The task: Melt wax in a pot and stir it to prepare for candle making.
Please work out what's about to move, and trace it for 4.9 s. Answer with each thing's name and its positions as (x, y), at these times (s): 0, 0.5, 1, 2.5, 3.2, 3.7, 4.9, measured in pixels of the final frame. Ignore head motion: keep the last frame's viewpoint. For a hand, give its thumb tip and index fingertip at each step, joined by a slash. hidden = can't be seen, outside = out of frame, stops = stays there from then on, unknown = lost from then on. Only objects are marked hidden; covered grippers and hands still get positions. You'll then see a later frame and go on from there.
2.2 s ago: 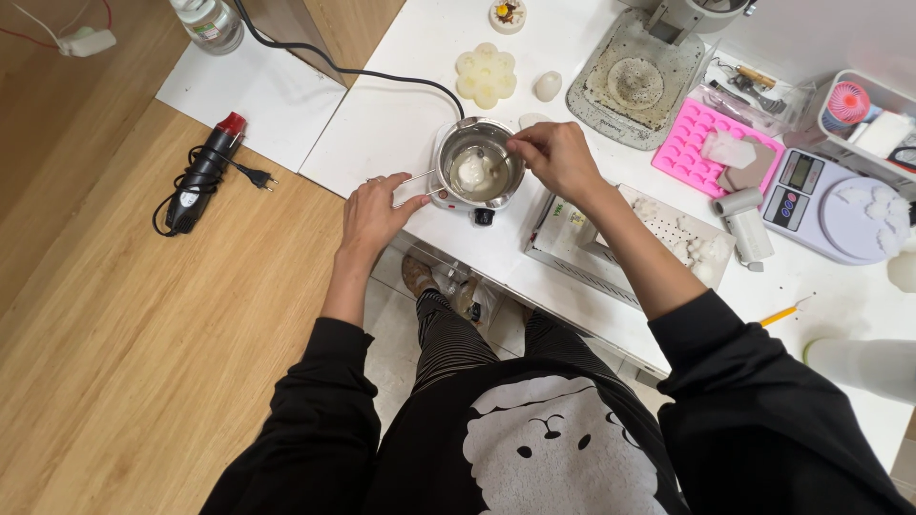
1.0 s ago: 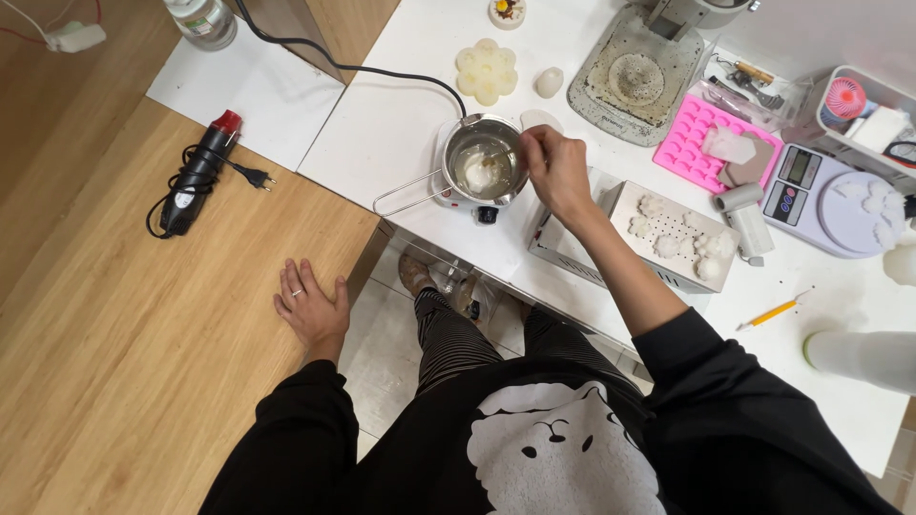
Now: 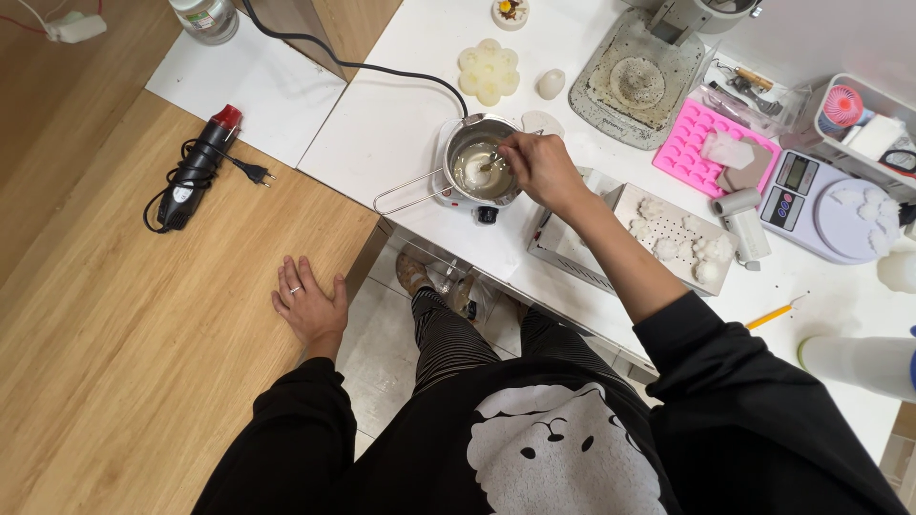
left hand: (338, 276)/(301, 258) (339, 276)/(301, 257) (337, 275)/(300, 258) (347, 218)/(294, 186) (422, 195)/(398, 171) (426, 200)/(402, 178) (424, 201)/(399, 180)
right hand: (503, 150)/(504, 151) (527, 123)/(518, 133) (511, 154)/(508, 153) (505, 134)/(504, 136) (495, 144)/(491, 148) (513, 119)/(510, 128) (498, 162)/(498, 164)

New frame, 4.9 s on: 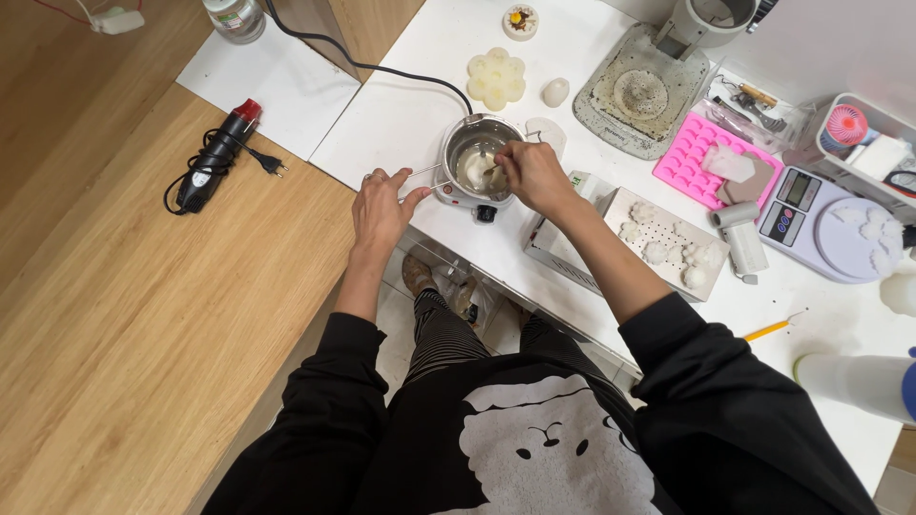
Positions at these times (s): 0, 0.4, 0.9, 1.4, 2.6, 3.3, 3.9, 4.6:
small metal stirring spoon: (494, 169) (497, 162) (492, 175) (486, 157) (489, 154) (487, 157) (506, 162) (497, 151)
left hand: (427, 193)/(405, 172) (429, 193)/(405, 173) (430, 192)/(405, 172) (429, 192)/(404, 174) (429, 193)/(405, 173) (429, 195)/(403, 176) (431, 194)/(405, 173) (344, 270)/(303, 240)
right hand: (500, 158)/(500, 160) (504, 144)/(502, 148) (499, 161)/(495, 164) (490, 149)/(491, 154) (501, 139)/(500, 146) (498, 146)/(495, 151) (515, 147)/(515, 154) (507, 144)/(507, 149)

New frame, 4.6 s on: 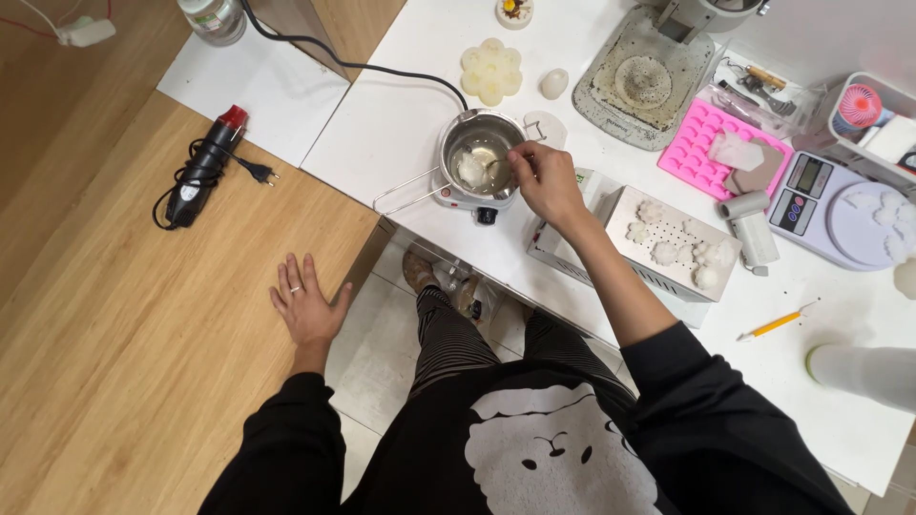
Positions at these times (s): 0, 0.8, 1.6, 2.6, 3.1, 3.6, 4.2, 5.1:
small metal stirring spoon: (501, 160) (488, 164) (498, 158) (509, 159) (518, 146) (520, 162) (511, 148) (498, 153)
right hand: (511, 154)/(511, 158) (500, 152)/(497, 159) (515, 146)/(509, 153) (523, 155)/(521, 154) (533, 150)/(533, 149) (538, 158)/(540, 159) (530, 150)/(530, 149) (513, 155)/(513, 153)

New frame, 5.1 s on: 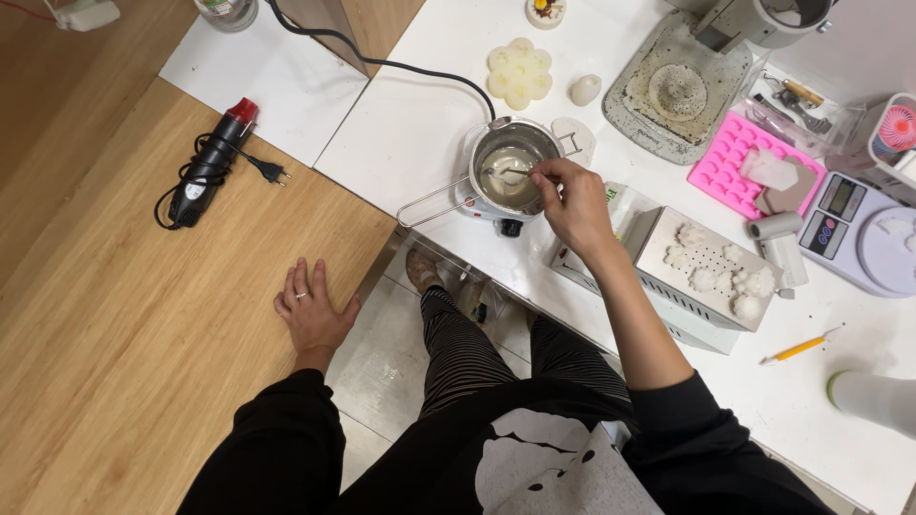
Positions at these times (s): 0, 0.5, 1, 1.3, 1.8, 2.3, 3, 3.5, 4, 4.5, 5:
small metal stirring spoon: (518, 172) (537, 160) (521, 186) (549, 169) (522, 169) (543, 156) (526, 160) (506, 165) (524, 185) (546, 167) (527, 153)
right hand: (535, 176)/(535, 172) (559, 163)/(555, 162) (539, 179)/(540, 181) (573, 165)/(571, 162) (544, 174)/(539, 168) (561, 162)/(557, 158) (549, 164)/(538, 156) (527, 167)/(519, 160) (549, 173)/(543, 170) (560, 163)/(554, 158) (544, 157)/(534, 150)

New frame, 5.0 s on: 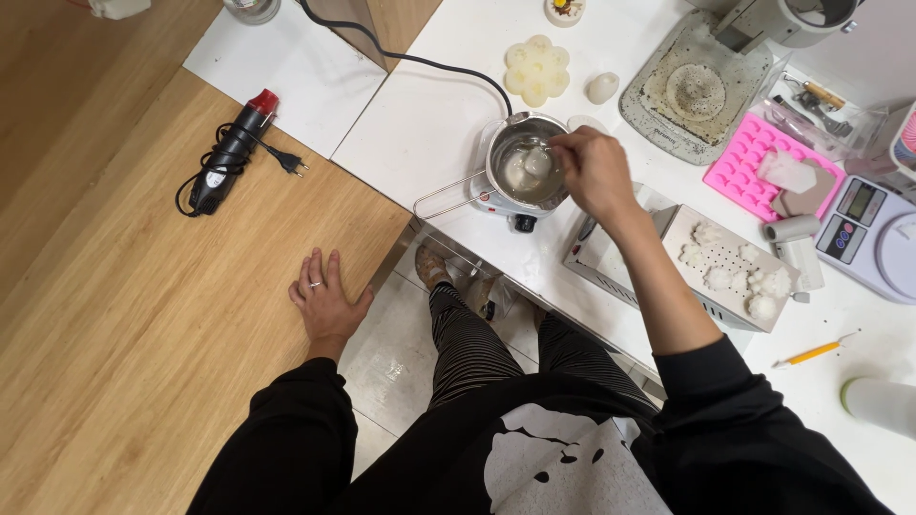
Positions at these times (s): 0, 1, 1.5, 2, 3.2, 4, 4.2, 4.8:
small metal stirring spoon: (544, 149) (554, 177) (541, 174) (569, 161) (535, 160) (555, 166) (541, 183) (538, 178)
right hand: (561, 153)/(552, 146) (577, 176)/(572, 168) (564, 175)/(556, 170) (586, 165)/(581, 158) (557, 165)/(546, 155) (576, 164)/(568, 157) (564, 174)/(558, 169) (553, 170)/(547, 168)

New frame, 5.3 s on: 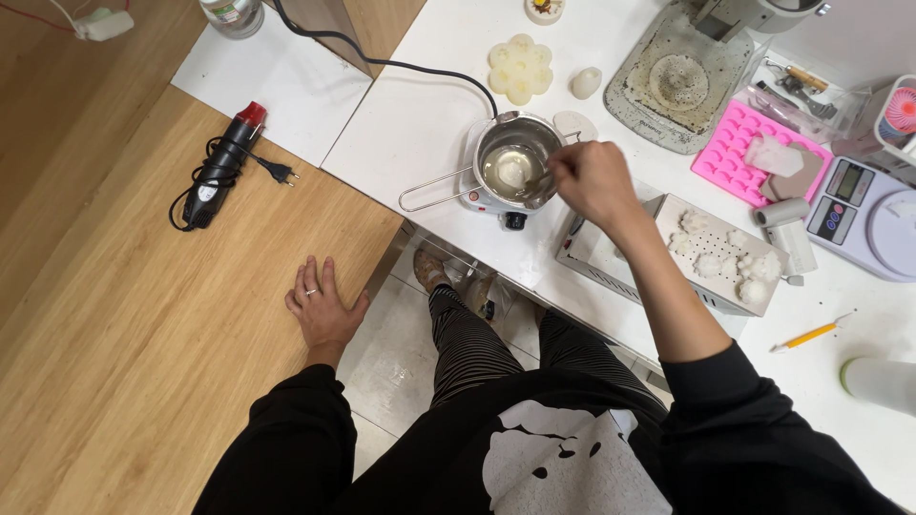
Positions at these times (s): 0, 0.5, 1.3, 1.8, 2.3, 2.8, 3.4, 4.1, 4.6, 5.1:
small metal stirring spoon: (541, 177) (539, 162) (545, 141) (517, 147) (551, 156) (540, 129) (514, 126) stops
right hand: (560, 167)/(553, 161) (557, 160)/(548, 152) (563, 144)/(556, 138) (535, 153)/(527, 144) (579, 147)/(573, 143) (552, 124)/(546, 120) (535, 115)/(528, 112) (534, 119)/(529, 115) (531, 125)/(525, 122) (532, 128)/(524, 125)

